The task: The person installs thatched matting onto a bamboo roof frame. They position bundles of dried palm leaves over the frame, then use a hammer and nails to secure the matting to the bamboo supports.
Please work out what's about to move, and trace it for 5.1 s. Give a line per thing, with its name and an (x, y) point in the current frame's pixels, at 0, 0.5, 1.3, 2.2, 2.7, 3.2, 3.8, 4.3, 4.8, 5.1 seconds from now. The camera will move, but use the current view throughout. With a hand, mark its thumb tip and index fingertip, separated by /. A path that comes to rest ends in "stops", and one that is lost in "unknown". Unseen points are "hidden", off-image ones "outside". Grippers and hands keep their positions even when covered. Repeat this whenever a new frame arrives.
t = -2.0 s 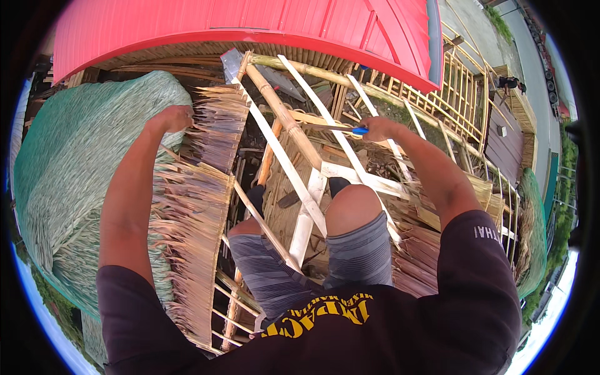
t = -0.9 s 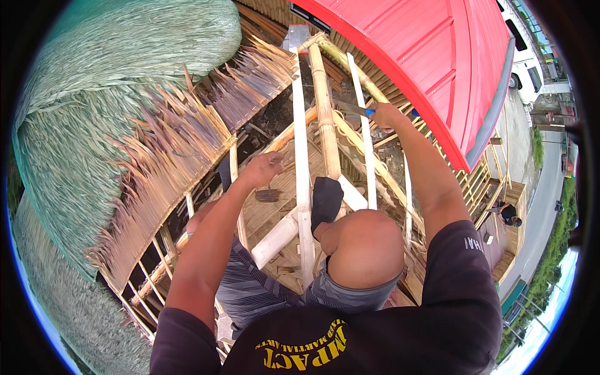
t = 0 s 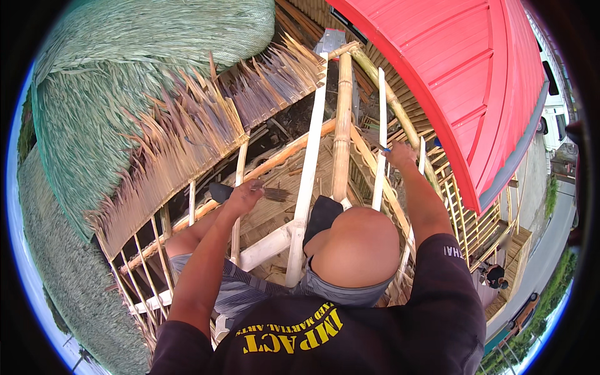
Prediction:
claw hammer: hidden hidden (242, 347) (203, 342) (142, 270) (138, 201) (187, 127) (319, 65) (284, 121) (282, 114)
dried palm thatch panel with yellow leaves: hidden outside outside outside (128, 322) (139, 271) (125, 240) (225, 59) (258, 111) (239, 112)
left hand: (263, 190)/(261, 182) (162, 283)/(156, 273) (210, 343)/(207, 335) outside (153, 305)/(148, 305) (138, 216)/(136, 206) (120, 315)/(120, 291) (188, 123)/(191, 114) (184, 256)/(190, 254) (238, 306)/(239, 304)
right hand: (386, 152)/(394, 146) (173, 293)/(157, 293) (234, 341)/(230, 336) (215, 348)/(203, 335) (143, 289)/(149, 280) (126, 215)/(123, 188) (164, 136)/(162, 129) (305, 50)/(317, 38) (269, 118)/(271, 110) (266, 110)/(267, 102)

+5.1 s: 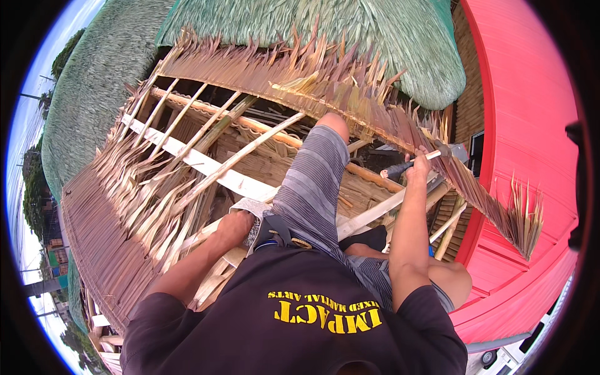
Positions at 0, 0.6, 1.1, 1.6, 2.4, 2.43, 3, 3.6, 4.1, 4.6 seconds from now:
claw hammer: (419, 161) (413, 169) (467, 143) (456, 177) (383, 146) (383, 146) (384, 146) (378, 141) (389, 136) (377, 140)
dried palm thatch panel with yellow leaves: (398, 127) (403, 135) (427, 108) (447, 135) (426, 143) (427, 142) (425, 147) (429, 147) (430, 148) (434, 149)
left hand: (247, 224)/(246, 223) (256, 181)/(256, 178) (292, 81)/(291, 81) (358, 105)/(357, 105) (357, 130)/(355, 129) (356, 130)/(355, 129) (366, 141)/(366, 138) (364, 143)/(365, 139) (361, 144)/(364, 136) (361, 141)/(366, 134)
right hand: (416, 148)/(420, 145) (414, 156)/(416, 153) (462, 130)/(464, 128) (455, 168)/(459, 166) (381, 151)/(386, 144) (381, 151)/(386, 145) (381, 155)/(389, 145) (378, 159)/(381, 142) (383, 147)/(393, 131) (377, 158)/(381, 142)

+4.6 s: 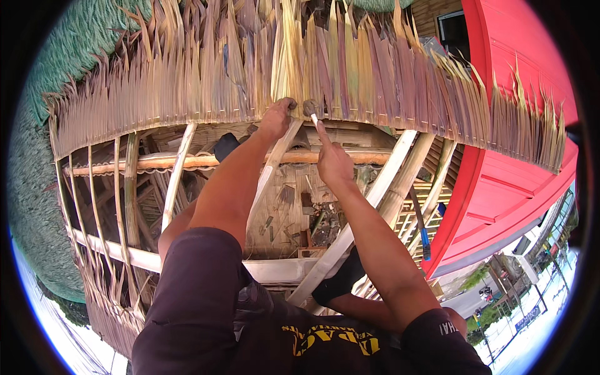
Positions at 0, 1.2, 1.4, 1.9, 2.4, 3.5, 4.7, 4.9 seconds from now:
claw hammer: (315, 120) (170, 322) (172, 306) (377, 151) (434, 159) (450, 146) (262, 178) (142, 248)
dried palm thatch panel with yellow leaves: (412, 89) (439, 103) (439, 103) (439, 103) (427, 97) (422, 101) (433, 116) (433, 116)
left hand: (291, 117)/(295, 102) (231, 307)/(230, 302) (227, 323)/(224, 320) (326, 126)/(337, 121) (407, 121)/(407, 117) (378, 114)/(376, 113) (268, 231)/(267, 220) (212, 273)/(212, 250)
right hand: (326, 152)/(324, 121) (191, 330)/(174, 314) (194, 315)/(179, 297) (370, 155)/(373, 144) (427, 176)/(435, 166) (436, 167)/(442, 160) (282, 211)/(294, 196) (185, 274)/(185, 246)

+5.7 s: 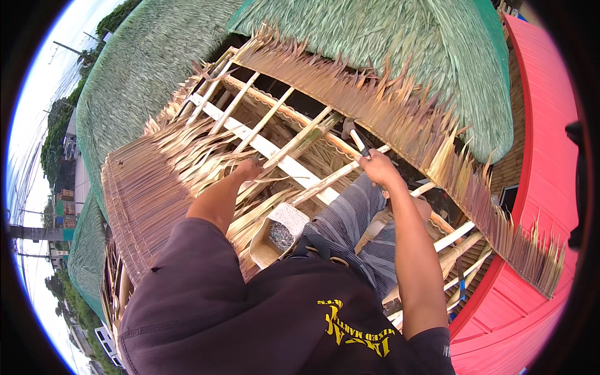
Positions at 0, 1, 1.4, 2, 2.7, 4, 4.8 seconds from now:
claw hammer: (361, 145) (249, 104) (210, 136) (229, 126) (230, 114) (171, 152) (187, 76)
brown dried palm thatch panel: (150, 202) (150, 202) (150, 202) (150, 202) (150, 202) (155, 203) (170, 186)
left hand: (262, 170)/(260, 166) (223, 201)/(217, 194) (225, 198)/(220, 191) (226, 200)/(220, 192) (233, 207)/(232, 198) (125, 198)/(124, 207) (239, 63)/(237, 62)
right hand: (357, 157)/(366, 164) (255, 104)/(266, 103) (219, 134)/(225, 132) (232, 130)/(243, 128) (232, 118)/(241, 118) (179, 147)/(168, 146) (192, 75)/(183, 71)

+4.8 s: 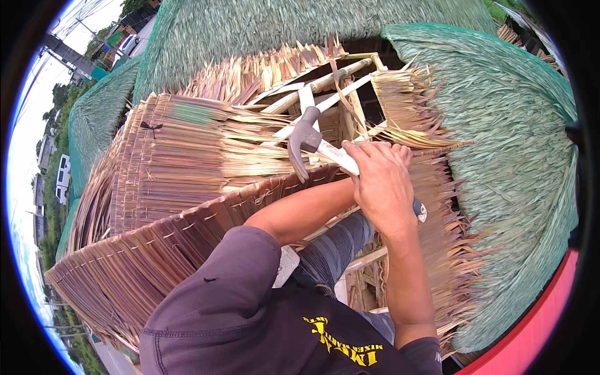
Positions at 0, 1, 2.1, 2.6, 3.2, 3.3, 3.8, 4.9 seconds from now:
claw hammer: (342, 159) (410, 220) (502, 236) (437, 247) (406, 187) (401, 183) (398, 180) (415, 195)
brown dried palm thatch panel: (206, 234) (425, 280) (476, 218) (450, 196) (425, 171) (420, 169) (417, 165) (424, 177)
left hand: (403, 165)/(402, 158) (271, 247)/(273, 244) (440, 97)/(432, 92) (419, 128)/(417, 127) (395, 152)/(395, 150) (389, 152)/(388, 151) (386, 148)/(386, 146) (396, 183)/(397, 182)
right hand: (351, 170)/(344, 144) (410, 236)/(417, 217) (502, 244)/(508, 232) (433, 255)/(442, 246) (401, 182)/(405, 183) (397, 181)/(401, 181) (394, 177)/(398, 176) (407, 198)/(409, 200)

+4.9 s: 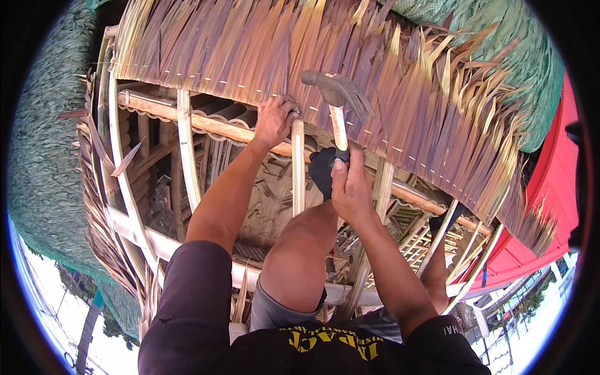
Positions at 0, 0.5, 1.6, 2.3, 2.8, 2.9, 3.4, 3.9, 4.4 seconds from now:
claw hammer: (339, 129) (324, 137) (355, 93) (330, 115) (181, 224) (174, 240) (185, 232) (187, 248) (141, 188)
brown dried palm thatch panel: (319, 66) (327, 71) (324, 67) (338, 67) stops
left hand: (295, 115)/(295, 110) (272, 107)/(267, 102) (275, 101)/(271, 100) (264, 112)/(264, 110) (210, 308)/(212, 305) (223, 302)/(224, 298) (226, 298)/(225, 288) (209, 312)/(204, 303) (171, 227)/(167, 217)
right hand: (335, 161)/(342, 148) (329, 163)/(336, 159) (345, 129)/(354, 128) (335, 139)/(343, 137) (199, 254)/(220, 237) (192, 265)/(210, 247) (202, 263)/(221, 240) (198, 271)/(212, 255) (151, 222)/(162, 222)

